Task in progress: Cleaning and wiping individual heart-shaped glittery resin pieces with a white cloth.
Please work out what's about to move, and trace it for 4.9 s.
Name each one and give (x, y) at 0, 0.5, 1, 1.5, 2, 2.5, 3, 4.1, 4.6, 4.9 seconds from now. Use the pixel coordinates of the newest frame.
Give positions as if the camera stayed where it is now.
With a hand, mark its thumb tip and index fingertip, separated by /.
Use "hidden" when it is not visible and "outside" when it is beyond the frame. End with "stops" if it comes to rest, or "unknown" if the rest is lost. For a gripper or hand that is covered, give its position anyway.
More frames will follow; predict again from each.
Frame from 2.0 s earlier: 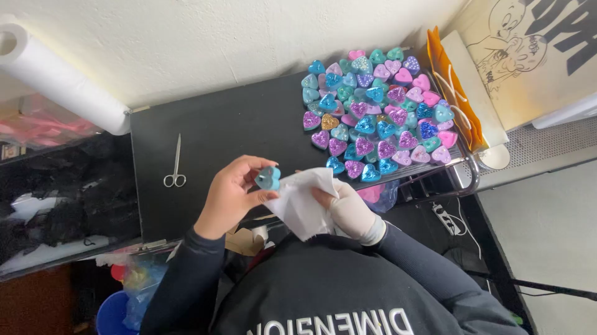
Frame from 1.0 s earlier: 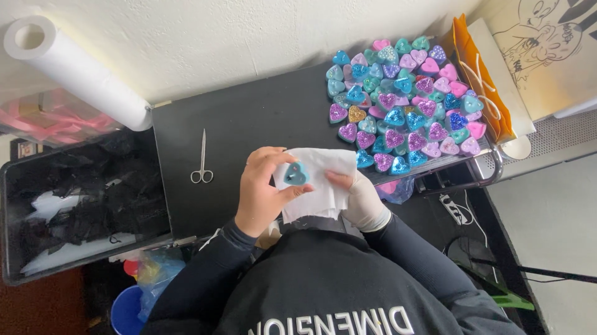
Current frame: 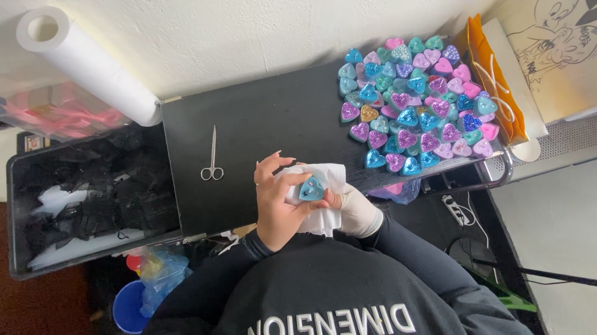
white cloth: (321, 200) (328, 189) (324, 188) (324, 186) (322, 179) (324, 190) (333, 201) (343, 207) (383, 210) (395, 215)
small metal scissors: (213, 159) (209, 148) (225, 156) (147, 179) (159, 200) stops
light blue resin heart: (312, 190) (329, 170) (323, 171) (321, 169) (316, 163) (317, 169) (311, 175) (202, 127) stops
left hand: (329, 205)/(306, 178) (225, 157)/(203, 144) (223, 166)/(219, 166) (148, 185)/(139, 175) (217, 159)/(213, 151) (321, 195)/(311, 148) (325, 189)/(313, 153) (215, 138)/(198, 113) (373, 174)/(361, 148) (378, 169)/(371, 150)
right hand: (328, 191)/(303, 173) (346, 169)/(321, 156) (340, 170)/(317, 154) (336, 168)/(317, 153) (325, 162)/(309, 156) (335, 161)/(308, 163) (323, 165)/(309, 170) (350, 194)/(339, 183) (396, 193)/(385, 183) (411, 200)/(402, 191)

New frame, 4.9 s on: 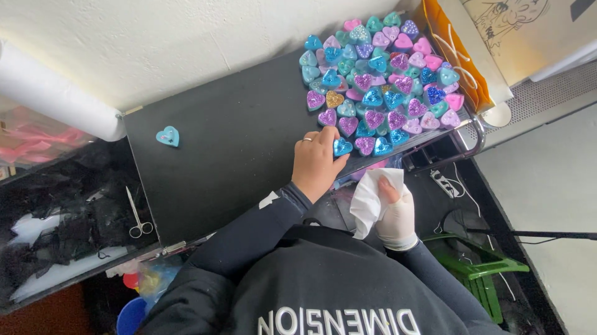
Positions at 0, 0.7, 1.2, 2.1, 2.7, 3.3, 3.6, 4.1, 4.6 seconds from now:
white cloth: (370, 199) (290, 183) (297, 182) (301, 205) (301, 212) (283, 187) (289, 201) (295, 188) (288, 192)
bright blue glitter heart: (342, 147) (274, 181) (286, 195) (293, 186) (288, 184) (268, 177) (261, 182) (260, 190) (255, 185)
left hand: (347, 155)/(336, 138) (283, 189)/(249, 176) (285, 205)/(263, 172) (302, 205)/(286, 168) (302, 196)/(281, 171) (287, 189)/(265, 167) (283, 193)/(257, 174) (281, 211)/(258, 177) (274, 198)/(251, 179)
right hand: (383, 181)/(375, 174) (291, 198)/(276, 174) (298, 194)/(284, 174) (309, 193)/(287, 169) (303, 190)/(288, 184) (291, 200)/(267, 163) (301, 210)/(278, 200) (304, 173)/(293, 154) (307, 167)/(278, 154)

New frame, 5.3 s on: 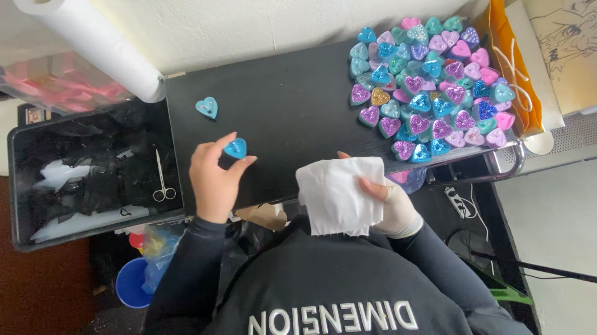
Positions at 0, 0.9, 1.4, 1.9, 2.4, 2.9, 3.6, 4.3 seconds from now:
white cloth: (340, 195) (373, 210) (377, 196) (328, 176) (330, 193) (337, 173) (330, 207) (349, 146)
bright blue glitter heart: (236, 148) (214, 125) stops
purple and mint glitter heart: (369, 115) (369, 115) (357, 135) (322, 179) (327, 182) (322, 182) (330, 185) (310, 170)
left hand: (252, 158)/(233, 136) (374, 139)/(361, 117) (363, 148)/(349, 129) (330, 192)/(303, 170) (330, 196)/(308, 170) (332, 201)/(304, 140) (336, 203)/(327, 157) (307, 184)/(290, 148)
right hand: (363, 178)/(340, 156) (401, 202)/(379, 181) (404, 188)/(387, 165) (333, 190)/(319, 164) (336, 188)/(335, 172) (336, 193)/(327, 177) (345, 189)/(320, 168) (341, 181)/(333, 153)

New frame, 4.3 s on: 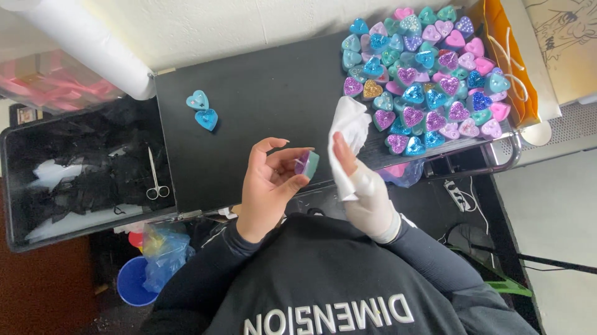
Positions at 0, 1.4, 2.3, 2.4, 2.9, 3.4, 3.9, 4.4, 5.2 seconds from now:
white cloth: (347, 140) (331, 167) (327, 158) (331, 161) (323, 191) (323, 208) (321, 186) (320, 200) (305, 156)
purple and mint glitter heart: (307, 165) (293, 154) (305, 164) (305, 168) (296, 173) (286, 175) (305, 175) (305, 192) (292, 165)
left hand: (304, 179)/(287, 142) (278, 161)/(273, 142) (302, 179)/(290, 151) (312, 188)/(300, 147) (316, 191)/(297, 157) (308, 193)/(283, 162) (323, 198)/(301, 166) (303, 207)/(309, 178) (292, 176)/(286, 159)
right hand: (339, 175)/(331, 147) (348, 166)/(339, 140) (342, 154)/(323, 145) (351, 157)/(336, 135) (335, 179)/(319, 167) (327, 211)/(309, 191) (332, 165)/(303, 163) (333, 172)/(309, 176) (322, 184)/(316, 150)

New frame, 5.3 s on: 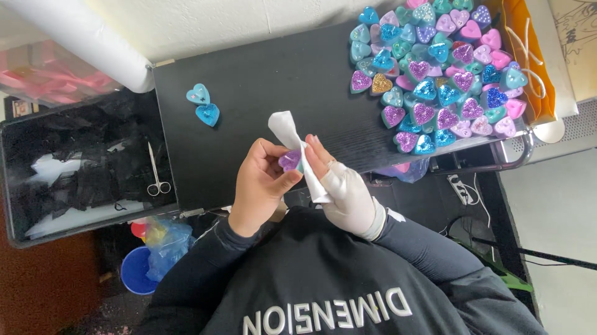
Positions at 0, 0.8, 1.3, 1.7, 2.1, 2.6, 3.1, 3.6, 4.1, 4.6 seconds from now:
white cloth: (298, 154) (338, 166) (362, 201) (371, 202) (371, 190) (343, 151) (339, 168) (337, 183) (339, 205) (336, 205)
purple and mint glitter heart: (290, 161) (213, 143) (211, 119) stops
purple and mint glitter heart: (360, 81) (360, 81) (360, 81) (365, 78) (356, 117) (342, 181) (338, 184) (347, 172) (344, 181) (341, 180)
left hand: (296, 174)/(287, 155) (227, 153)/(205, 136) (317, 127)/(300, 99) (369, 94)/(360, 69) (359, 129)/(356, 89) (348, 193)/(329, 147) (346, 194)/(337, 160) (349, 192)/(338, 143) (344, 196)/(341, 153) (342, 188)/(341, 157)
right hand: (316, 184)/(308, 152) (355, 172)/(341, 166) (390, 196)/(372, 194) (397, 195)/(382, 188) (398, 184)/(385, 167) (347, 184)/(339, 162) (352, 187)/(346, 176) (364, 181)/(343, 156) (365, 181)/(336, 168) (361, 180)/(335, 170)

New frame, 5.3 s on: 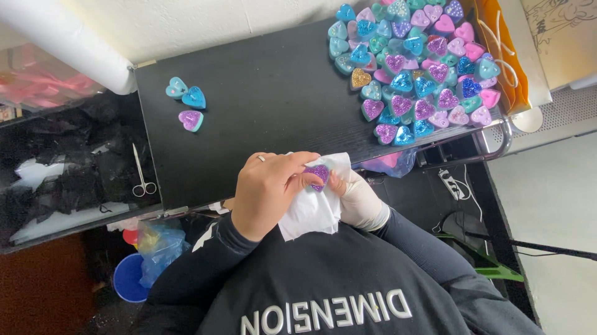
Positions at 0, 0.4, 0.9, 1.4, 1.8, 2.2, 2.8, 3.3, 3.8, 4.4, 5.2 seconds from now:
white cloth: (314, 202) (315, 199) (316, 199) (315, 199) (314, 197) (312, 198) (312, 194) (322, 205) (327, 206) (314, 178) (316, 190)
purple and mint glitter heart: (317, 177) (320, 175) (318, 177) (316, 177) (319, 174) (320, 177) (322, 171) (316, 175) (316, 183) (293, 159) (293, 156)
left hand: (308, 174)/(313, 158) (314, 180)/(317, 167) (316, 182)/(318, 174) (316, 179)/(315, 174) (278, 153)/(307, 157) (284, 157)/(295, 150) (273, 159)/(270, 137) (322, 197)/(327, 152) (321, 203)/(316, 152) (307, 172)/(269, 127) (303, 168)/(269, 133)
right hand: (335, 173)/(310, 166) (338, 173)/(313, 165) (334, 172)/(311, 167) (333, 173)/(309, 167) (335, 173)/(308, 167) (336, 175)/(312, 168) (339, 169)/(314, 163) (327, 171)/(308, 165) (329, 175)/(309, 175) (322, 187)/(306, 155) (338, 174)/(310, 161)

